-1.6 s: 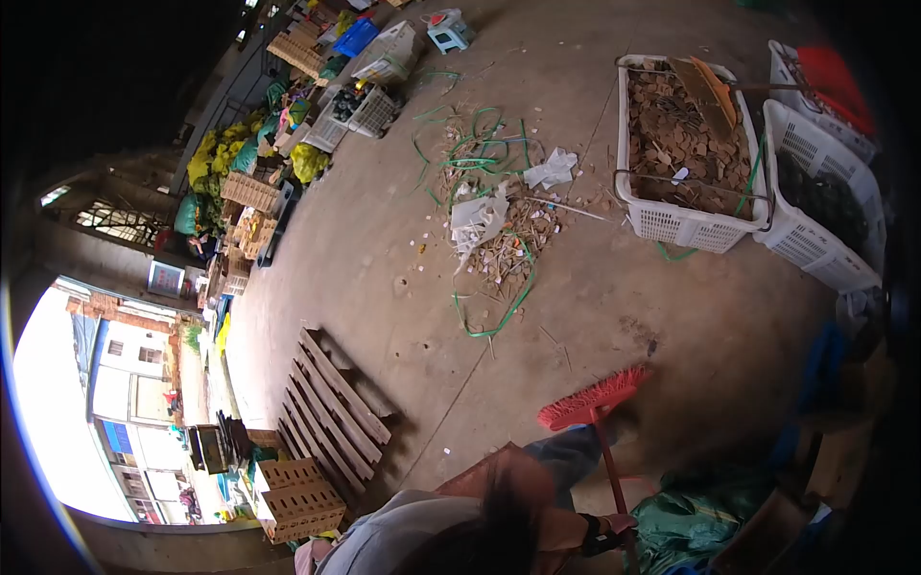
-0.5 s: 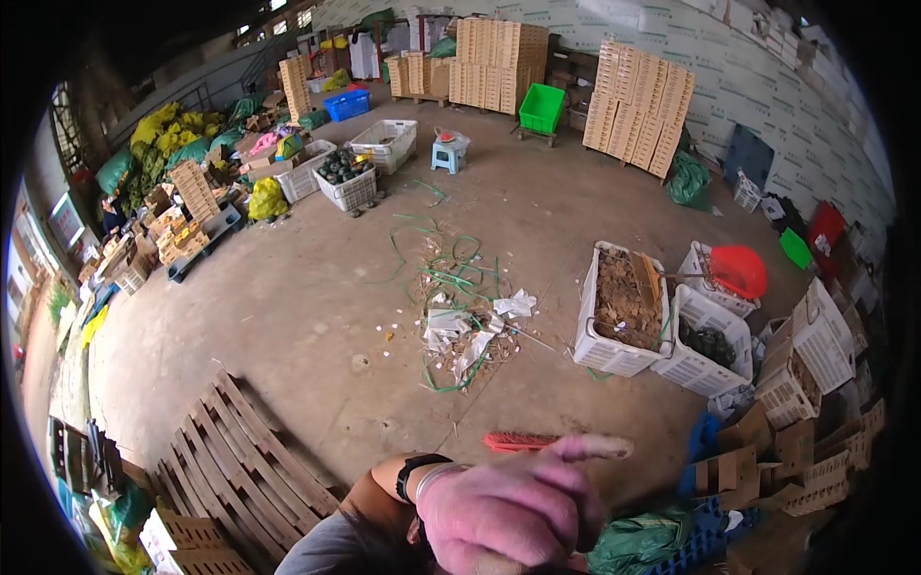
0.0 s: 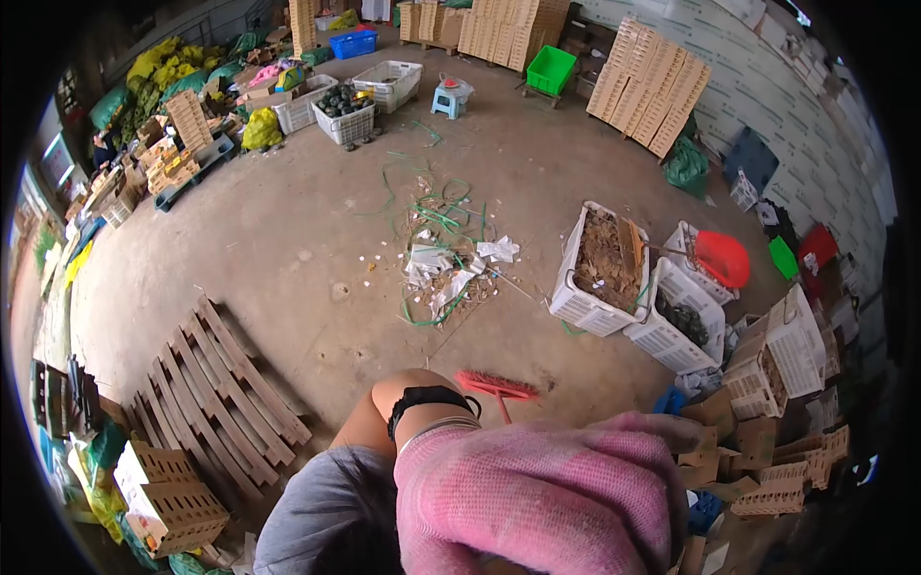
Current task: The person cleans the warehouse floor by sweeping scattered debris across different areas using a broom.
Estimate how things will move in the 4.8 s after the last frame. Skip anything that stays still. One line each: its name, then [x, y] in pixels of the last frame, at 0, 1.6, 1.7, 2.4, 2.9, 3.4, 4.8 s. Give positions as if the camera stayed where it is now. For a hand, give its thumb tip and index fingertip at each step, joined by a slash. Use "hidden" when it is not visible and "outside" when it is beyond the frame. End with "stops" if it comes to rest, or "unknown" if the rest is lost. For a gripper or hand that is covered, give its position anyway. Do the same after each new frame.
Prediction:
red push broom with wooden handle: [499, 398] [457, 289] [462, 252] [415, 339] [369, 348] [380, 235] [263, 360]
pile of paper scraps and green straps: [446, 266] [452, 245] [454, 224] [458, 210] stops
left hand: outside [306, 340]/[305, 337] [323, 319]/[323, 315] [269, 359]/[271, 362] [210, 320]/[212, 322] [199, 277]/[202, 277] [254, 211]/[256, 215]
right hand: [525, 499]/[528, 500] [464, 355]/[467, 365] [467, 308]/[465, 316] [486, 432]/[486, 438] [346, 467]/[351, 464] [363, 319]/[364, 330] [181, 405]/[177, 417]

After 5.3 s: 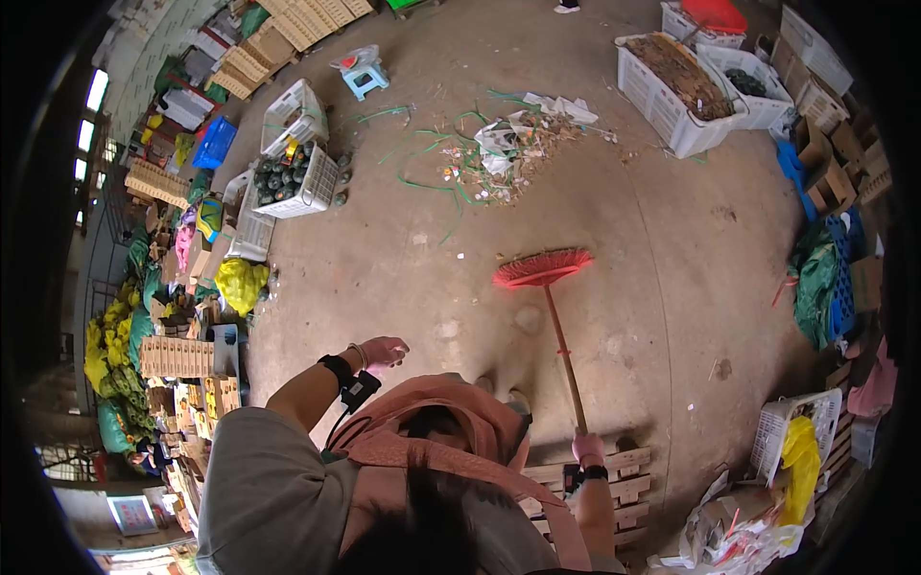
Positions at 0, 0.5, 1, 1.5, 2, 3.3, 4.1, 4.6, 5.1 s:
red push broom with wooden handle: [555, 321] [494, 262] [464, 227] [388, 111] [336, 92] [395, 76] [330, 91] [421, 73] [357, 60]
pile of paper scraps and green straps: [507, 144] [507, 144] [507, 144] [401, 73] [538, 139] stops
left hand: [402, 355]/[406, 353] [367, 316]/[373, 317] [333, 278]/[339, 279] [323, 253]/[326, 257] [304, 184]/[310, 188] [296, 145]/[300, 151] [285, 167]/[289, 172] [325, 99]/[330, 102] [314, 134]/[317, 140]
right hand: [576, 426]/[582, 440] [551, 382]/[562, 394] [512, 317]/[514, 326] [430, 154]/[431, 149] [376, 100]/[382, 96] [415, 32]/[426, 30] [361, 83]/[360, 82] [464, 29]/[474, 27] [404, 37]/[413, 39]

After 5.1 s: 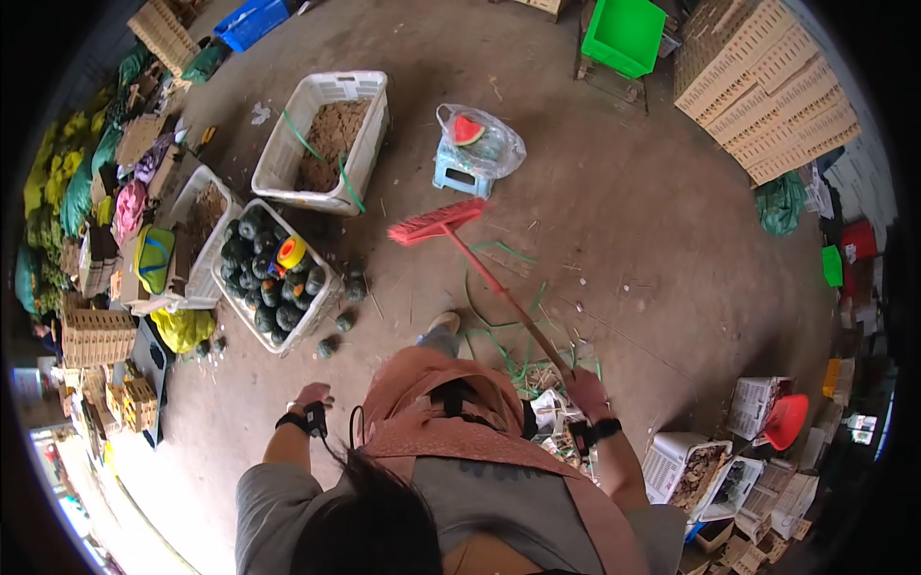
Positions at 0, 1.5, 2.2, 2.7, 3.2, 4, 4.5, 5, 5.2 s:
red push broom with wooden handle: [476, 263] [652, 153] [709, 283] [746, 304] [773, 322] [836, 341] [840, 365] [842, 383] [843, 387]
left hand: [329, 390]/[330, 389] [559, 126]/[556, 131] [777, 43]/[782, 37] unknown
right hand: [565, 372]/[570, 377] [671, 218]/[669, 228] [702, 323]/[696, 334] unknown

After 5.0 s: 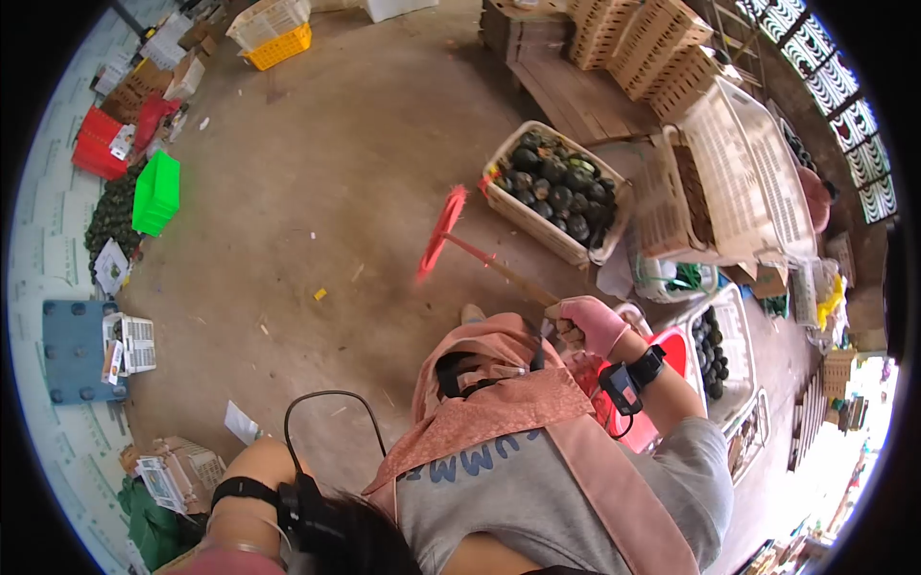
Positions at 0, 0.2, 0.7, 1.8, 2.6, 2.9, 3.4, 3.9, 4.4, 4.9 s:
red push broom with wooden handle: [472, 250] [436, 175] [400, 79] [426, 17] outside [429, 7] [466, 18] outside outside [569, 22]
right hand: [553, 328]/[562, 334] [518, 211]/[531, 215] [441, 99]/[450, 100] [432, 39]/[433, 39] [424, 8]/[426, 11] [415, 10]/[419, 15] [430, 9]/[432, 14] outside/[444, 1] outside [518, 25]/[521, 31]

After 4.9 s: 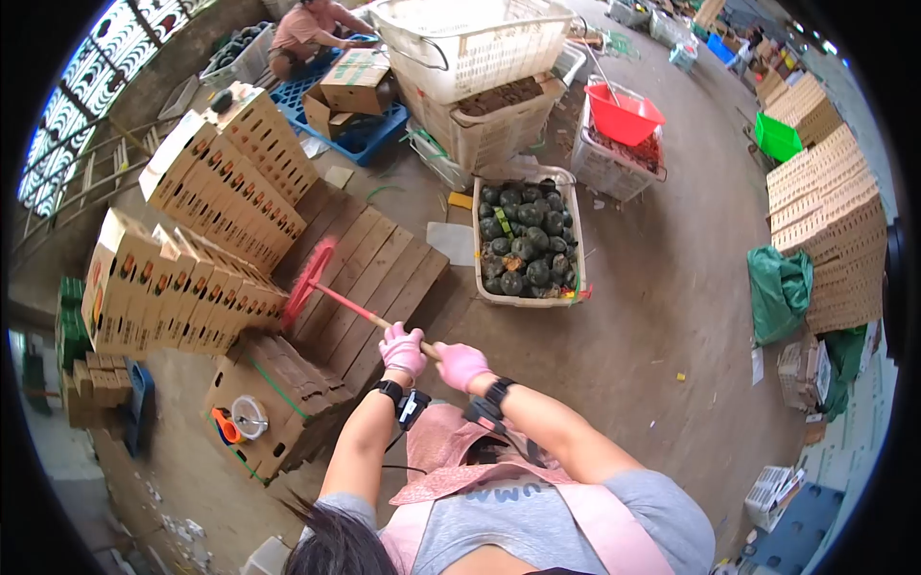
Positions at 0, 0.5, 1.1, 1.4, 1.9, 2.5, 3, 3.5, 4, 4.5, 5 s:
red push broom with wooden handle: [345, 302] [402, 296] [379, 291] [394, 296] [407, 309] [363, 270] [328, 263] [348, 241] [365, 228] [364, 225] [358, 219]
left hand: [423, 352]/[419, 339] [451, 341]/[452, 332] [449, 348]/[452, 344] [457, 353]/[457, 349] [457, 348]/[457, 344] [428, 301]/[428, 308] [403, 296]/[407, 297] [400, 290]/[404, 290] [417, 289]/[419, 290] [416, 282]/[421, 280] [433, 270]/[434, 270]
right hand: [442, 364]/[444, 355] [519, 370]/[521, 353] [537, 387]/[534, 361] [553, 373]/[551, 357] [566, 346]/[562, 329] [486, 251]/[487, 241] [413, 222]/[414, 213] [430, 198]/[435, 190] [461, 189]/[467, 187] [464, 183]/[473, 183] [482, 195]/[488, 175]

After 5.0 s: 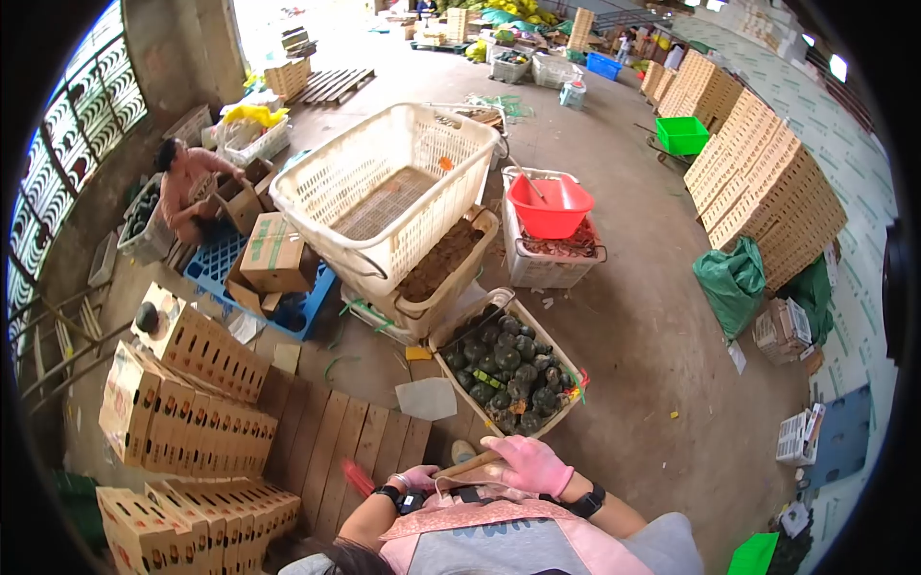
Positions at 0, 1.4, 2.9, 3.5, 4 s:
red push broom with wooden handle: [367, 486] [357, 503] [363, 500] [362, 505] [354, 508]
left hand: [445, 486]/[443, 479] [440, 486]/[435, 480] [433, 488]/[432, 480] [425, 496]/[424, 489] [434, 493]/[431, 487]
right hand: [494, 467]/[492, 443] [465, 470]/[455, 446] [478, 397]/[455, 367] [490, 340]/[490, 326] [429, 505]/[418, 493]

